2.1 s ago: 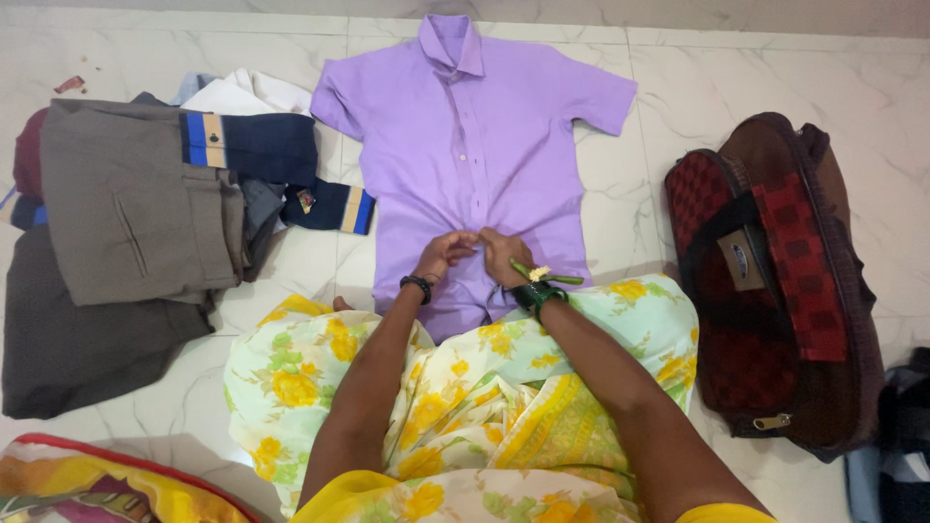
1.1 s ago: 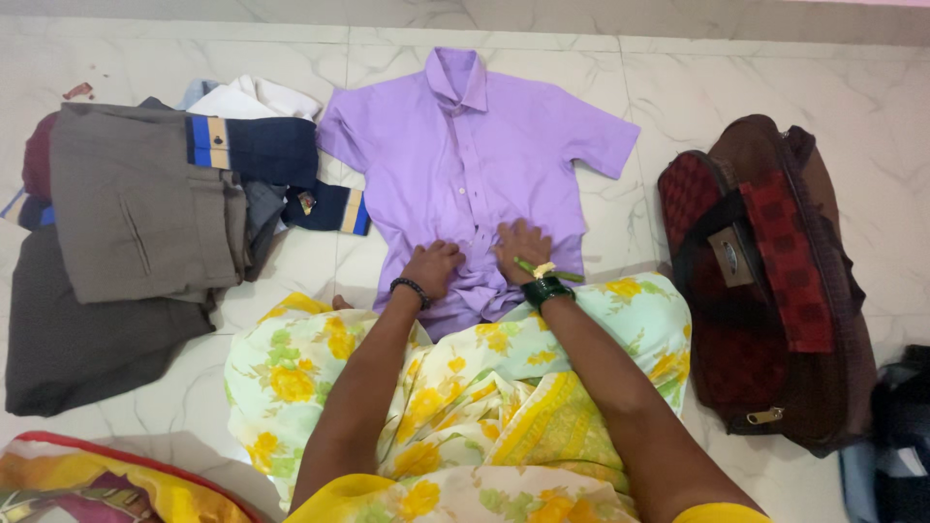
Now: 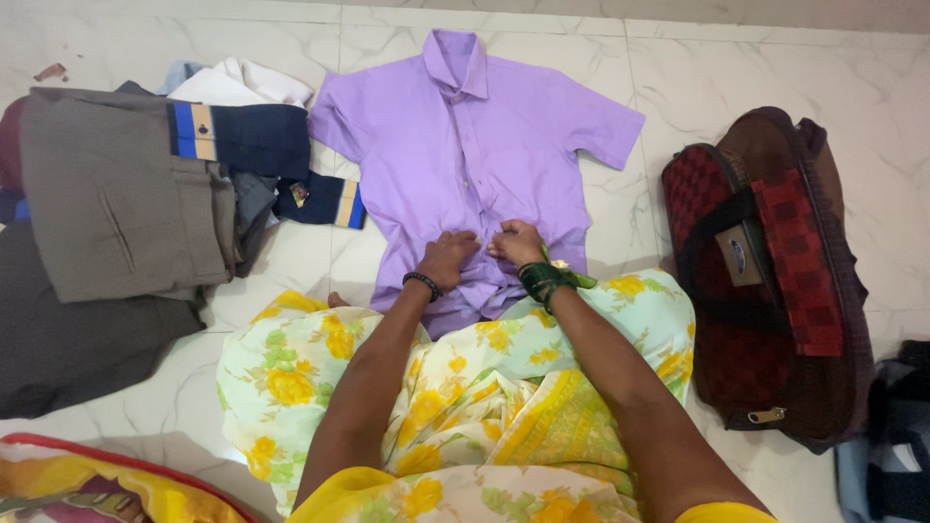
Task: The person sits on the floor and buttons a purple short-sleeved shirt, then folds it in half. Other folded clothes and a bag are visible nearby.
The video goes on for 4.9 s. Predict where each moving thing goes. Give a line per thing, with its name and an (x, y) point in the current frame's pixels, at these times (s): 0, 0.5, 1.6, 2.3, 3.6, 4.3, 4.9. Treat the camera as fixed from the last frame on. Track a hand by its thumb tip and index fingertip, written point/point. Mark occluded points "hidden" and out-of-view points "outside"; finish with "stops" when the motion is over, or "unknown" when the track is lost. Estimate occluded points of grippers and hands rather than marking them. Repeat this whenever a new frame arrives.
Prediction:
right hand: (495, 234)/(496, 227) (485, 240)/(489, 233) (480, 245)/(481, 241) (476, 246)/(481, 243) (476, 249)/(475, 243) (484, 240)/(484, 239) (484, 242)/(484, 237)

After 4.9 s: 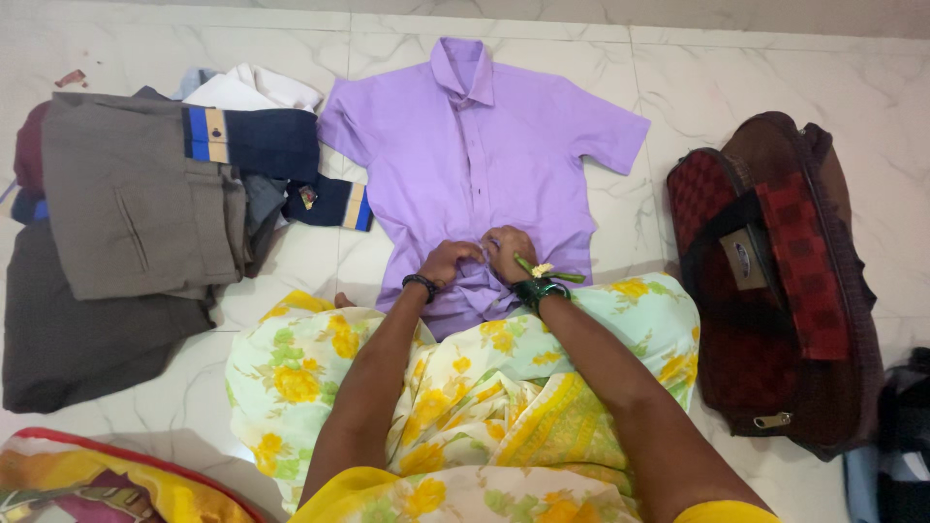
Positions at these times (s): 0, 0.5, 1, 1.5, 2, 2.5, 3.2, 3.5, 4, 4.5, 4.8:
purple short-sleeved shirt: (477, 187) (476, 185) (476, 186) (477, 188) (477, 189) (478, 189) (477, 195) (475, 210) stops
left hand: (458, 264)/(481, 259) (455, 267)/(482, 260) (456, 262)/(480, 259) (461, 262)/(477, 262) (460, 260)/(478, 253) (460, 262)/(477, 260) (439, 256)/(456, 232) (444, 273)/(450, 266) (447, 272)/(468, 259) (444, 271)/(463, 266) (445, 270)/(463, 266)
right hand: (488, 244)/(489, 239) (493, 240)/(494, 235) (486, 248)/(488, 241) (479, 253)/(485, 245) (481, 251)/(485, 245) (483, 251)/(480, 245) (472, 254)/(482, 233) (471, 252)/(489, 258) (476, 254)/(486, 232) (484, 246)/(488, 237) (494, 239)/(494, 231)

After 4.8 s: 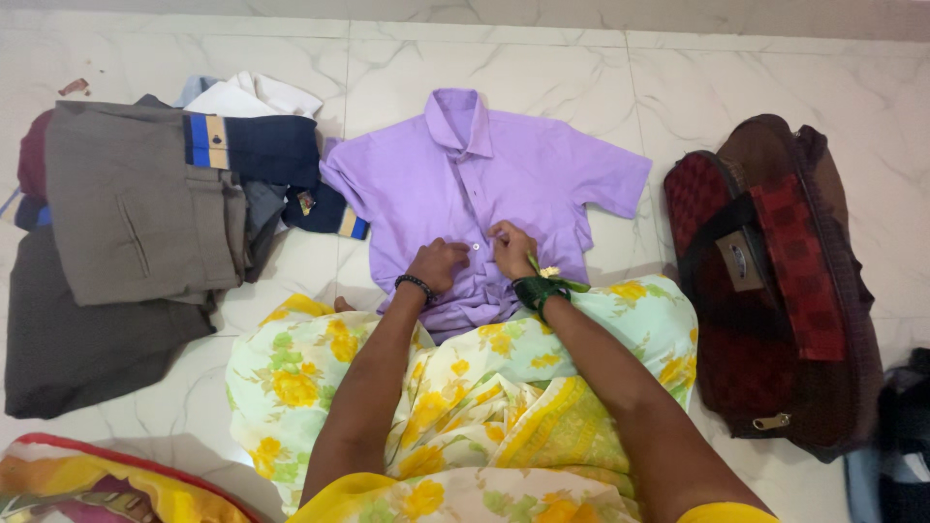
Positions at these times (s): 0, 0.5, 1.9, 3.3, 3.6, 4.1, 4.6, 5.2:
purple short-sleeved shirt: (475, 218) (474, 219) (476, 218) (477, 221) (476, 221) (476, 225) (474, 242) (475, 243)
left hand: (446, 273)/(464, 268) (446, 274)/(471, 267) (445, 273)/(468, 268) (447, 273)/(471, 268) (445, 276)/(471, 268) (435, 270)/(450, 249) stops
right hand: (494, 241)/(494, 233) (492, 243)/(496, 239) (477, 252)/(483, 247) (480, 255)/(480, 247) (479, 255)/(480, 246) (470, 253)/(482, 245) (483, 238)/(487, 239) (472, 253)/(481, 243)

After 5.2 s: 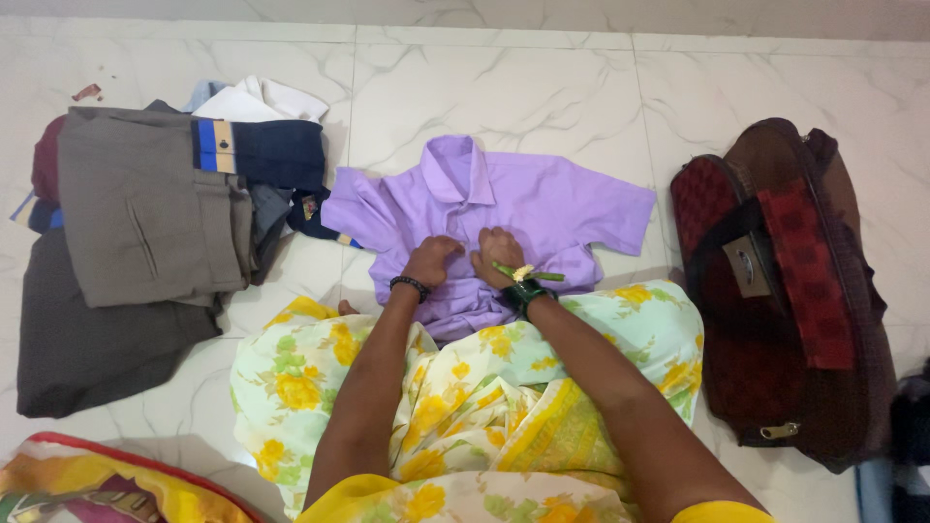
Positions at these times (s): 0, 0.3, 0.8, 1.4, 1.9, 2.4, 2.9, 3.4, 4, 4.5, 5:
left hand: (441, 265)/(461, 252) (442, 263)/(463, 251) (446, 256)/(463, 255) (449, 257)/(468, 255) (444, 262)/(466, 256) (449, 259)/(467, 258) (451, 259)/(466, 259) (449, 260)/(468, 260) (451, 261)/(467, 262) (447, 262)/(466, 260) (454, 246)/(470, 254)
right hand: (476, 254)/(485, 244) (492, 242)/(490, 237) (487, 250)/(487, 236) (481, 244)/(484, 236) (476, 245)/(478, 243) (474, 252)/(476, 244) (478, 246)/(475, 242) (482, 236)/(484, 233) (470, 249)/(474, 243) (472, 251)/(472, 246) (476, 244)/(475, 238)

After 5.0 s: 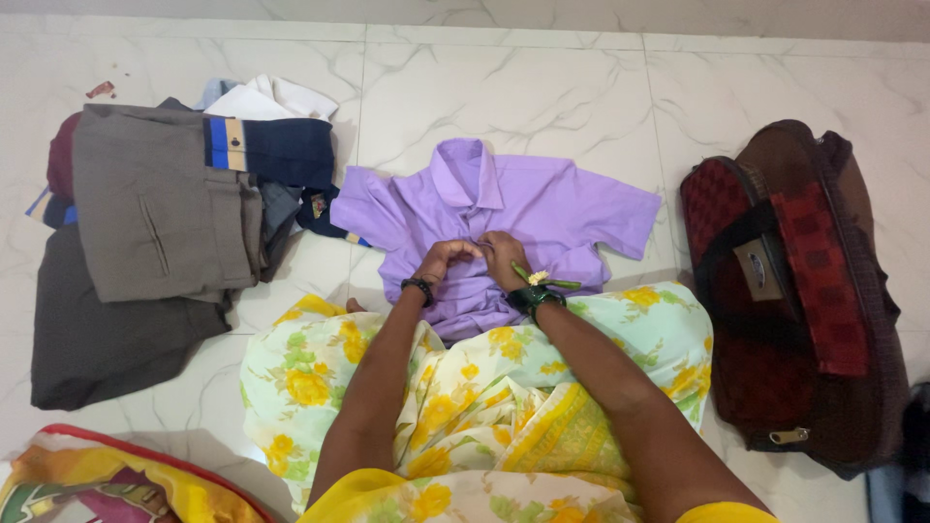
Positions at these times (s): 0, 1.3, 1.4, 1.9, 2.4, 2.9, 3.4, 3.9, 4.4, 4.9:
left hand: (461, 247)/(476, 255) (458, 246)/(474, 251) (458, 245)/(473, 250) (455, 245)/(470, 250) (456, 254)/(471, 255) (456, 257)/(473, 255) (457, 256)/(473, 254) (454, 257)/(473, 253) (383, 226)/(398, 221) (398, 210)/(409, 201)
right hand: (483, 246)/(481, 240) (485, 252)/(481, 247) (486, 253)/(480, 248) (599, 464)/(572, 442) outside outside outside (574, 259)/(576, 224) (504, 201)/(520, 162) (540, 189)/(537, 172)

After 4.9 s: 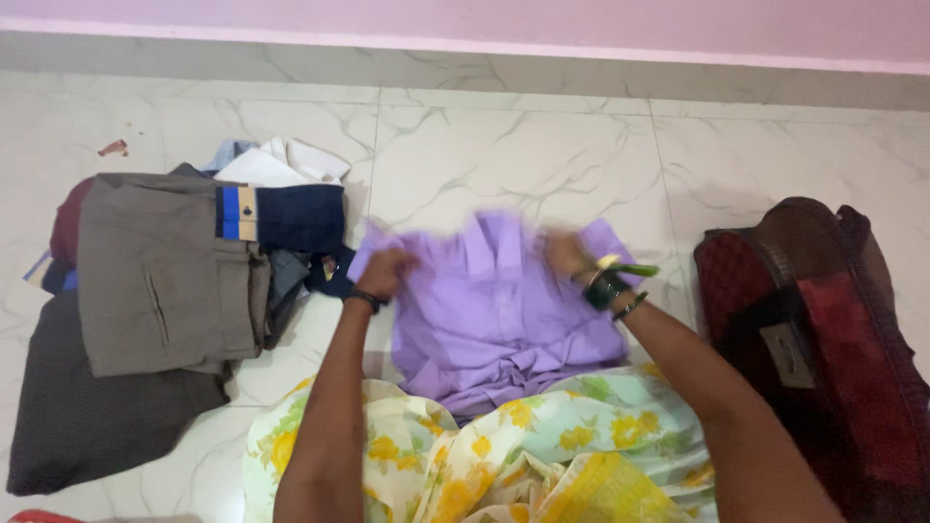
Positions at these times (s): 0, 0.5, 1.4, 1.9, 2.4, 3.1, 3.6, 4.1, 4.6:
purple short-sleeved shirt: (497, 309) (505, 239) (506, 241) (507, 247) (506, 238) (502, 242) (499, 240) (502, 242) (494, 239)
left hand: (407, 268)/(418, 257) (427, 288)/(448, 266) (449, 329)/(457, 328) (451, 340)/(468, 329) (471, 366)/(487, 359) (438, 345)/(450, 339) (404, 338)/(415, 334) (406, 324)/(432, 304) (418, 311)/(443, 272)
right hand: (554, 247)/(550, 229) (515, 292)/(524, 259) (558, 331)/(559, 317) (529, 346)/(524, 329) (506, 389)/(507, 380) (576, 326)/(597, 299) (573, 346)/(586, 315) (581, 292)/(583, 280) (530, 316)/(521, 304)

